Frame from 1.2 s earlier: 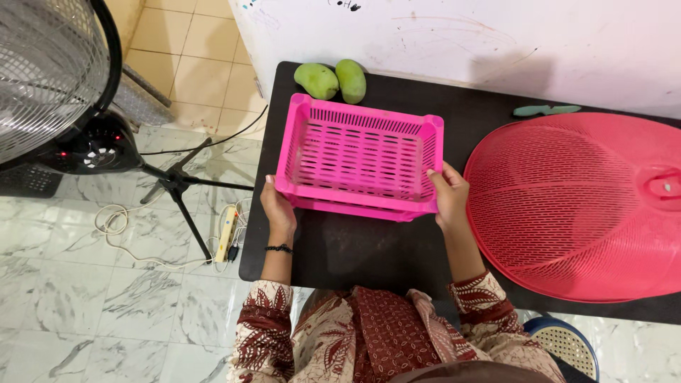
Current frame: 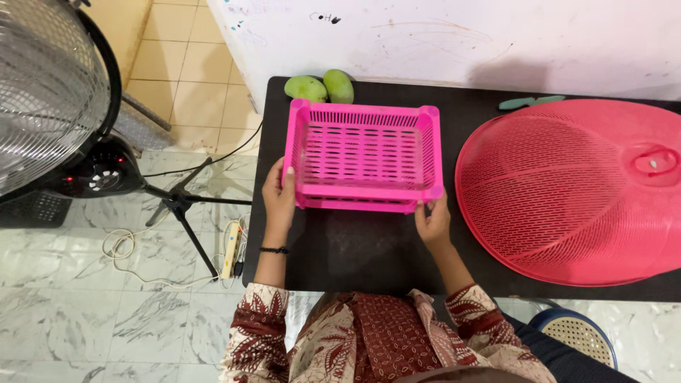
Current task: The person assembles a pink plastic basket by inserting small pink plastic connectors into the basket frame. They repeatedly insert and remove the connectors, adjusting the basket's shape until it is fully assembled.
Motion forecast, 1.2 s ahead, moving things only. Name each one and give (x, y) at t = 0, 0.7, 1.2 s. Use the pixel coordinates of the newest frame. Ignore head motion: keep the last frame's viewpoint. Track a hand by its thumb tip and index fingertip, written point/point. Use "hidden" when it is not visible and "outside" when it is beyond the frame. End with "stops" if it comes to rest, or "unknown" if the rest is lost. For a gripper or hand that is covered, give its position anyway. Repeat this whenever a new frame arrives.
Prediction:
pink plastic tiered basket: (364, 152) (375, 155) (384, 159)
left hand: (291, 169)/(290, 157) (292, 173)/(290, 164) (302, 202)/(309, 190)
right hand: (420, 201)/(436, 182) (427, 204)/(456, 182) (453, 211)/(480, 189)

